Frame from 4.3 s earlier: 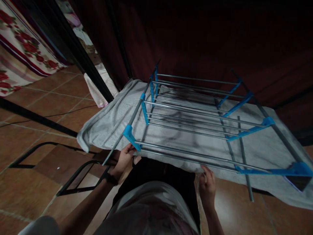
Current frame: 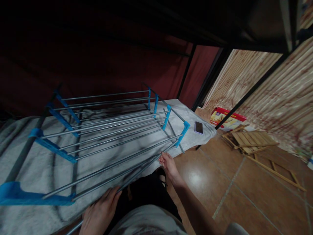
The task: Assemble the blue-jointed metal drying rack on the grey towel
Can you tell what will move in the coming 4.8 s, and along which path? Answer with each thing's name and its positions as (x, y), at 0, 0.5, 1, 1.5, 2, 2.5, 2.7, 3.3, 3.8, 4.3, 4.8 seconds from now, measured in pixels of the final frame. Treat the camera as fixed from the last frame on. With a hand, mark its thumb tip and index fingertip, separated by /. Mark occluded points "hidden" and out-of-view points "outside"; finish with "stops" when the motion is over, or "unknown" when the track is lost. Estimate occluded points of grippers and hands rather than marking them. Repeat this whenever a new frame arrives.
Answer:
left hand: (116, 194)/(120, 188) (120, 186)/(122, 179) (118, 183)/(124, 174) (119, 181)/(124, 172) unknown
right hand: (162, 153)/(161, 156) (164, 151)/(164, 154) (161, 154)/(162, 155) (147, 166)/(146, 167) (94, 199)/(76, 197) (68, 208)/(65, 202) (69, 207)/(65, 203) (63, 212)/(62, 203) (65, 211)/(58, 203) (67, 209)/(66, 202) (67, 209)/(59, 204)

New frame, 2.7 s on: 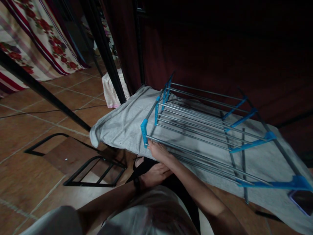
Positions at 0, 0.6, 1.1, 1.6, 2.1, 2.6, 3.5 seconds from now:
left hand: (167, 174)/(177, 176) (147, 146)/(150, 142) stops

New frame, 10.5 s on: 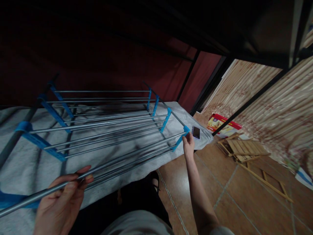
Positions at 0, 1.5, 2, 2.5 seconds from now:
metal drying rack with blue joints: (122, 129) hidden (103, 139) (103, 139)
silver metal rod: (122, 157) (139, 150) stops
left hand: (80, 179)/(76, 180) (69, 174)/(76, 171) (77, 176)/(80, 175) unknown

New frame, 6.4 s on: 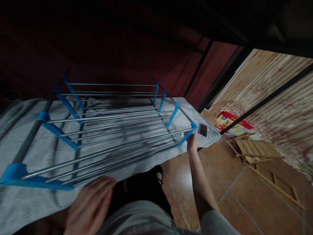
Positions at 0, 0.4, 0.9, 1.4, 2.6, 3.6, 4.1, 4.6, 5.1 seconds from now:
right hand: (197, 132)/(188, 132) (192, 133)/(184, 133) (192, 134)/(182, 137) unknown

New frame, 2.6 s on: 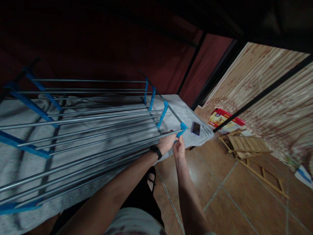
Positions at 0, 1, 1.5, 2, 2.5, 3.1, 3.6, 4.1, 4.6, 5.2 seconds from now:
silver metal rod: (115, 149) (115, 149) (115, 149) (115, 149) (115, 149) (111, 159) (110, 157) (110, 151) stops
left hand: (178, 139)/(177, 138) (176, 138)/(175, 138) (175, 137)/(175, 138) (175, 137)/(174, 138) (176, 137)/(176, 136) (165, 156)/(170, 145) (169, 150)/(174, 144) (170, 139)/(174, 134) (171, 138)/(175, 135) (177, 133)/(178, 134)
right hand: (179, 135)/(176, 135) (179, 136)/(177, 136) (178, 137)/(176, 138) (177, 137)/(176, 138) (178, 137)/(175, 135) (171, 139)/(174, 132) (172, 137)/(174, 132) (178, 134)/(182, 127) (181, 133)/(182, 125) (184, 129)/(180, 127)

